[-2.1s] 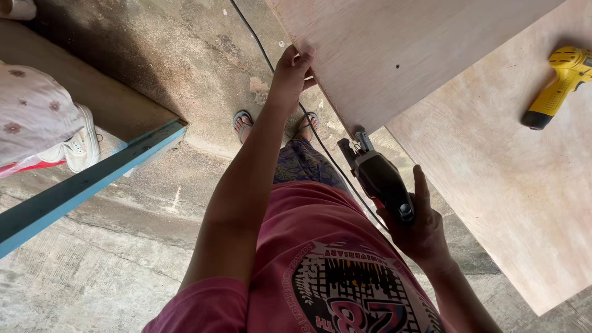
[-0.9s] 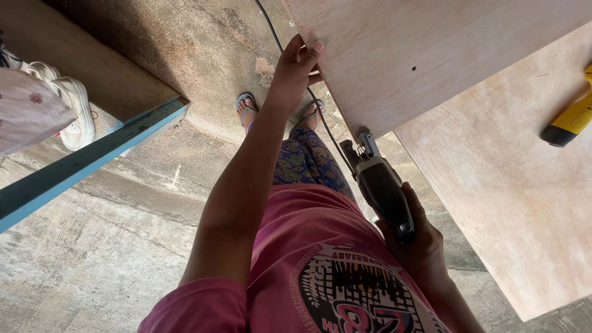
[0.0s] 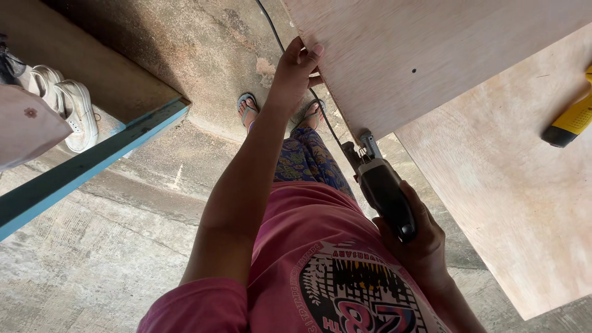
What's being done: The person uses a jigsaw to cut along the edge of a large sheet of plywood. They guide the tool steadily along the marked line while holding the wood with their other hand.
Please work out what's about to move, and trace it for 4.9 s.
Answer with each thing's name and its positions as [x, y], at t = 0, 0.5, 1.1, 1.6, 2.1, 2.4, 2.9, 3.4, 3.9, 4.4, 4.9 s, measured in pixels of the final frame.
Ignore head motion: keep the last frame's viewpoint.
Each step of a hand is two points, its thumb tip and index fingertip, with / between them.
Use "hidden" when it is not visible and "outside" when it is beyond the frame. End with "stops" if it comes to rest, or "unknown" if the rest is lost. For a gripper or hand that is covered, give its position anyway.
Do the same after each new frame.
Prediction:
black and red corded jigsaw: [382, 189] [383, 188] [397, 184] [401, 182] [403, 180] [404, 181] [404, 179] [404, 178] stops
left hand: [320, 48]/[319, 48] [323, 49]/[322, 49] [341, 41]/[340, 41] [347, 37]/[348, 33] [349, 36]/[347, 39] [351, 37]/[349, 40] [350, 36]/[349, 40] [350, 36]/[350, 37] [353, 35]/[352, 36] [352, 35]/[351, 40] [354, 35]/[351, 40]
right hand: [379, 222]/[408, 186] [382, 215]/[411, 184] [400, 210]/[426, 176] [402, 204]/[430, 171] [404, 200]/[430, 168] [406, 200]/[432, 169] [405, 197]/[430, 168] [406, 196]/[430, 166] [405, 195]/[431, 166] stops

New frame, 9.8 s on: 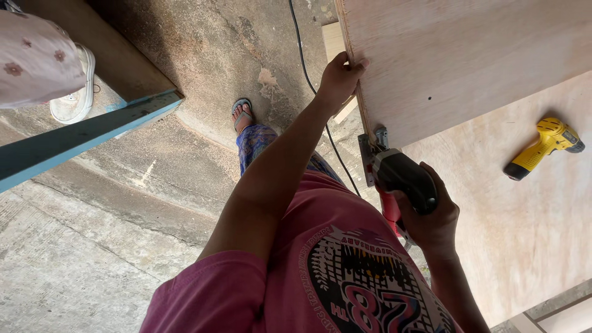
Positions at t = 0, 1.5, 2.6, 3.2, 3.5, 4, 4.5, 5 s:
black and red corded jigsaw: [398, 177] [397, 174] [396, 171] [397, 169] [397, 169] [392, 170] [395, 182] [396, 196]
left hand: [367, 61]/[362, 64] [367, 63]/[363, 66] [369, 62]/[362, 68] [367, 63]/[362, 62] [369, 63]/[363, 60] [367, 69]/[361, 65] [368, 68]/[362, 64] [357, 85]/[348, 85]
right hand: [397, 192]/[425, 168] [398, 189]/[425, 164] [396, 185]/[425, 159] [396, 184]/[425, 156] [397, 184]/[425, 156] [392, 184]/[420, 156] [392, 198]/[422, 173] [394, 216]/[420, 190]

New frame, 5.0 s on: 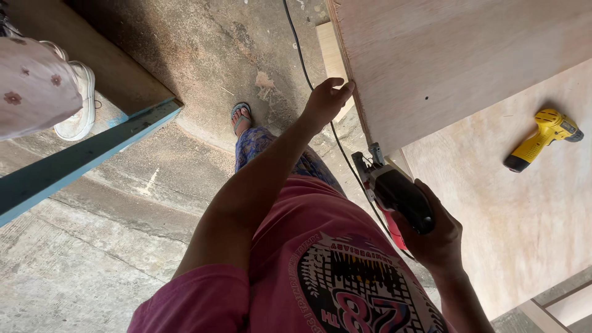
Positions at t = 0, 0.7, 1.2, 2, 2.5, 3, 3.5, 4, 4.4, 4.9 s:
black and red corded jigsaw: [396, 193] [398, 187] [392, 172] stops
left hand: [351, 83]/[342, 83] [346, 90]/[348, 87] [357, 38]/[346, 45] [360, 41]/[348, 53] [361, 43]/[350, 50] [361, 45]/[352, 48] [360, 45]/[349, 54] [359, 45]/[350, 51] [359, 45]/[350, 49] [358, 45]/[348, 54]
right hand: [394, 214]/[419, 186] [401, 204]/[427, 177] [391, 186]/[421, 159] [397, 182]/[424, 155] stops

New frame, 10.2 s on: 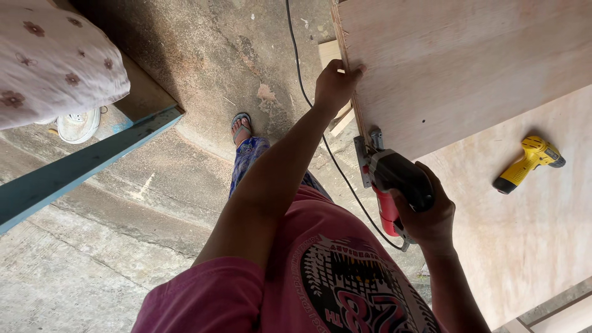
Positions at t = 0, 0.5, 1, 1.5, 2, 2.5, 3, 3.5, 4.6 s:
black and red corded jigsaw: [393, 179] [392, 175] [393, 171] [393, 176] [393, 175] [393, 172] [393, 170] [389, 205] [379, 192]
left hand: [363, 67]/[350, 74] [364, 67]/[352, 72] [365, 64]/[353, 72] [365, 66]/[351, 73] [365, 68]/[352, 74] [366, 68]/[353, 73] [365, 65]/[352, 73] [335, 76]/[339, 89] [304, 136]/[315, 121]
right hand: [395, 191]/[420, 166] [395, 186]/[420, 161] [395, 181]/[420, 157] [394, 187]/[421, 162] [393, 185]/[420, 162] [394, 182]/[421, 158] [396, 181]/[422, 155] [388, 223]/[414, 200] [373, 212]/[398, 185]

